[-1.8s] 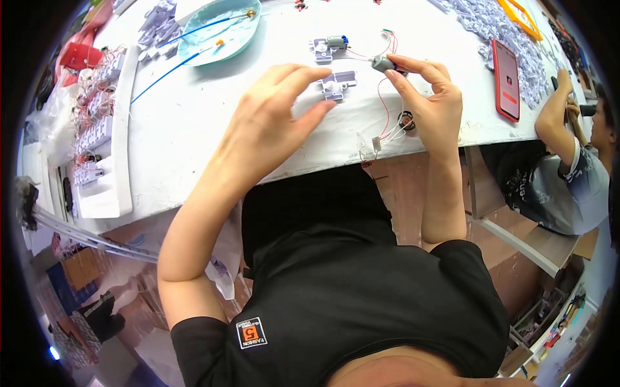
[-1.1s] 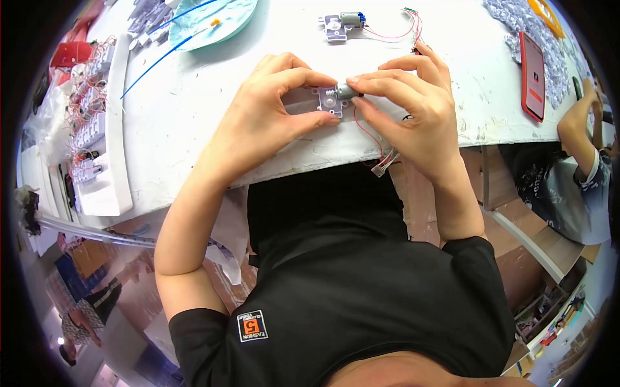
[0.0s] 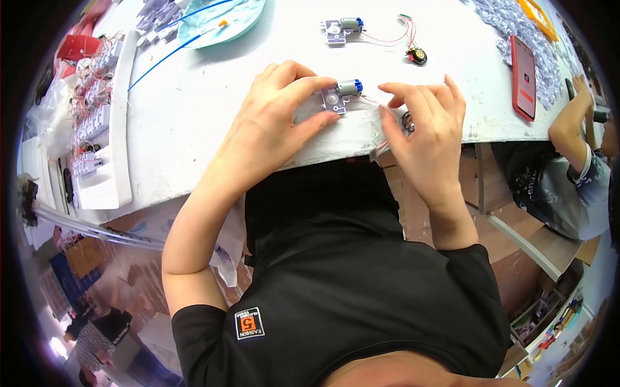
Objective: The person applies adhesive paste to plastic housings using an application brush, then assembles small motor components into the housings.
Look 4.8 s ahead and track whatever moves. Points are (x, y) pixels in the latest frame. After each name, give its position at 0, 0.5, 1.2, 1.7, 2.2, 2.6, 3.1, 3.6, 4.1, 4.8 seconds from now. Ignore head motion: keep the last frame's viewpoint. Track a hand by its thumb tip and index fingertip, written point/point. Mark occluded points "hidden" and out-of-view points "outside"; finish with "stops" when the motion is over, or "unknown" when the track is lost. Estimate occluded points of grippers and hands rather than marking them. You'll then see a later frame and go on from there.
lavender plastic gearbox housing: (333, 100) (336, 92) (328, 87) (325, 90) (312, 103) stops
small wired motor with blue cap: (349, 87) (349, 87) (349, 87) (349, 87) (349, 87) (349, 87) (349, 87) (329, 87) stops
blue application brush: (174, 51) (174, 51) (174, 51) (174, 51) (174, 51) (173, 50) (183, 2) (193, 59) (274, 83) (288, 52)
left hand: (328, 117)/(332, 83) (332, 106)/(337, 73) (325, 100)/(328, 69) (322, 105)/(328, 73) (205, 101)/(201, 80) (137, 70)/(149, 60) outside (84, 67)/(141, 39) (212, 74)/(240, 66) (274, 51)/(281, 51)
right hand: (389, 112)/(384, 91) (387, 75)/(372, 50) (417, 90)/(423, 85) (391, 112)/(377, 88) (341, 117)/(334, 92) (344, 115)/(337, 93) (344, 116)/(338, 96) (345, 99)/(343, 84) (344, 101)/(336, 88) (341, 100)/(335, 88)

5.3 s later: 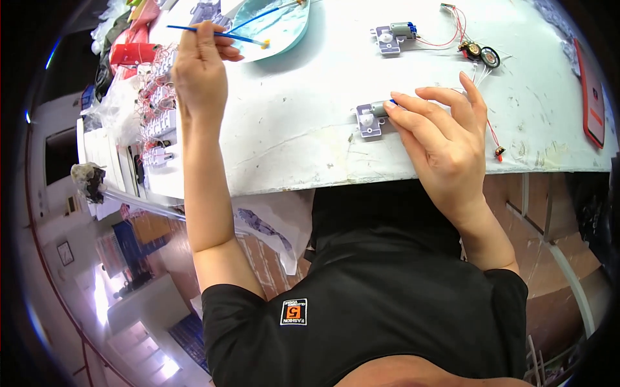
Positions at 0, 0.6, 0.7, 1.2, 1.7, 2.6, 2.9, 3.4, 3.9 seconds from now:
lavender plastic gearbox housing: (368, 121) (367, 120) (367, 119) (369, 119) (366, 117) (359, 112) (361, 114) (365, 111) (367, 108)
blue application brush: (221, 34) (230, 83) (282, 110) (370, 163) (355, 165) (241, 179) (202, 64) (238, 53) (238, 53)
left hand: (208, 25)/(222, 30) (143, 101)/(194, 66) (196, 119)/(246, 86) (350, 176)/(345, 163) (338, 177)/(337, 163) (214, 199)/(230, 165) (178, 76)/(197, 59) (343, 136)/(337, 121) (358, 122)/(352, 111)
right hand: (402, 122)/(396, 109) (399, 120)/(392, 108) (397, 120)/(391, 107) (396, 124)/(392, 112) (394, 123)/(390, 111) (378, 119)/(374, 111) (393, 118)/(386, 94) (395, 121)/(386, 97) (392, 128)/(387, 105)

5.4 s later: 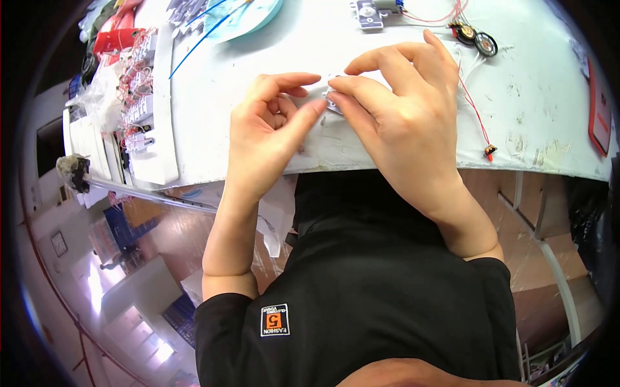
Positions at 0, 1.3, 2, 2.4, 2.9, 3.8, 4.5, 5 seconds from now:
blue application brush: (206, 36) hidden (207, 27) (185, 98) (233, 125) (220, 135) (246, 129) (272, 145)
left hand: (319, 101)/(312, 78) (343, 96)/(333, 58) (192, 36)/(209, 28) (108, 156)/(149, 100) (171, 148)/(212, 110) (178, 158)/(210, 123) (244, 139)/(255, 120) (311, 150)/(296, 130)
right hand: (348, 96)/(343, 84) (370, 89)/(355, 76) (401, 107)/(400, 86) (487, 102)/(411, 57) (395, 124)/(375, 94) (372, 118)/(348, 88) (361, 114)/(344, 59) (363, 116)/(349, 53)

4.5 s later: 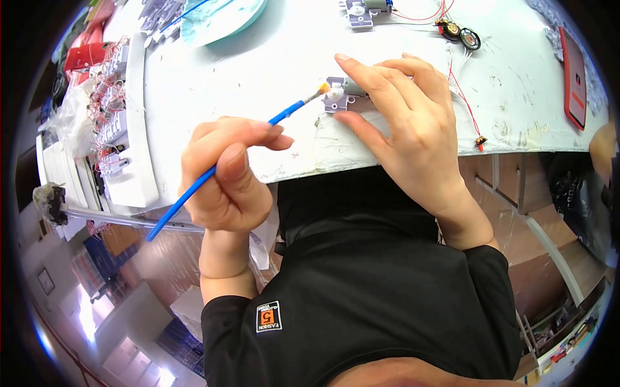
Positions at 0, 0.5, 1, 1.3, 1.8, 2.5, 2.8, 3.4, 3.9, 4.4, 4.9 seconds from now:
blue application brush: (257, 131) (292, 148) (319, 155) (328, 156) (248, 131) (136, 10) outside outside outside outside outside
left hand: (247, 144)/(253, 123) (322, 150)/(306, 130) (343, 170)/(333, 145) (345, 178)/(338, 154) (215, 166)/(245, 110) (93, 29)/(129, 7) outside outside outside outside outside
right hand: (352, 113)/(339, 57) (353, 115)/(343, 51) (352, 114)/(343, 49) (354, 115)/(346, 50) (349, 112)/(342, 51) (413, 10)/outside (386, 8)/outside (387, 8)/outside (385, 6)/outside stops

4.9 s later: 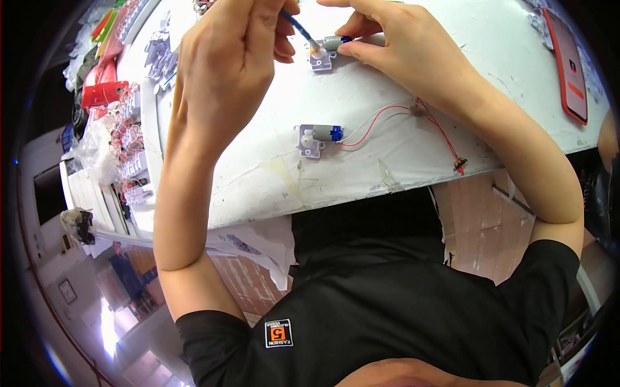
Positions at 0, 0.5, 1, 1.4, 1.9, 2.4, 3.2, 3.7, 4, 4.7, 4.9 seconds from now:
blue application brush: (294, 22) (303, 62) (269, 85) (223, 53) (247, 36) (252, 79) (184, 110) (194, 128) stops
lavender plastic housing cover: hidden hidden hidden hidden hidden hidden hidden (133, 108) (166, 83) (178, 78) (229, 87)
left hand: outside/(280, 2) (319, 54)/(317, 52) (271, 82)/(284, 78) (219, 48)/(244, 50) (242, 33)/(260, 35) (266, 75)/(270, 73) (158, 124)/(174, 109) (122, 138)/(132, 121) (169, 87)/(163, 75) (170, 97)/(185, 55) (224, 112)/(244, 51)
right hand: (349, 43)/(329, 3) (351, 43)/(331, 0) (352, 43)/(331, 1) (351, 42)/(333, 1) (353, 43)/outside (351, 45)/outside (346, 46)/(322, 3) (369, 24)/outside (369, 31)/outside (312, 69)/(259, 35) (305, 135)/(244, 85)

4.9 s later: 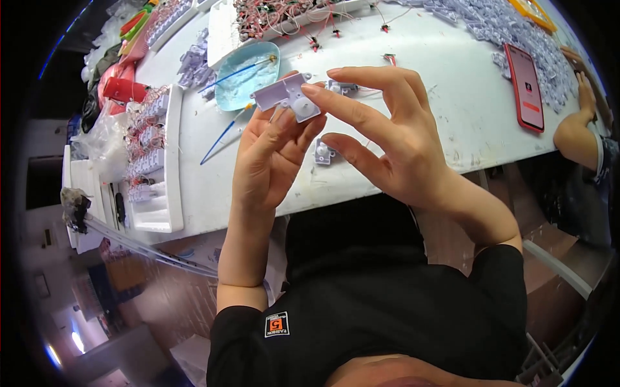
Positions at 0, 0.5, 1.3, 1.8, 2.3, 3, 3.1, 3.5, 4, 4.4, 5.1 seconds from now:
lavender plastic housing cover: (288, 97) (298, 125) (326, 79) (335, 75) (325, 78) (324, 78) (323, 78) (333, 87) (332, 91) (337, 97) (344, 91)
left hand: (276, 114)/(288, 79) (306, 139)/(290, 95) (326, 97)/(316, 59) (324, 105)/(316, 73) (307, 102)/(311, 76) (301, 99)/(309, 78) (301, 99)/(309, 78) (311, 106)/(321, 83) (316, 106)/(329, 87) (316, 111)/(328, 95) (325, 110)/(331, 92)
right hand: (333, 135)/(310, 94) (334, 168)/(324, 123) (343, 76)/(343, 55) (344, 58)/(332, 60) unknown

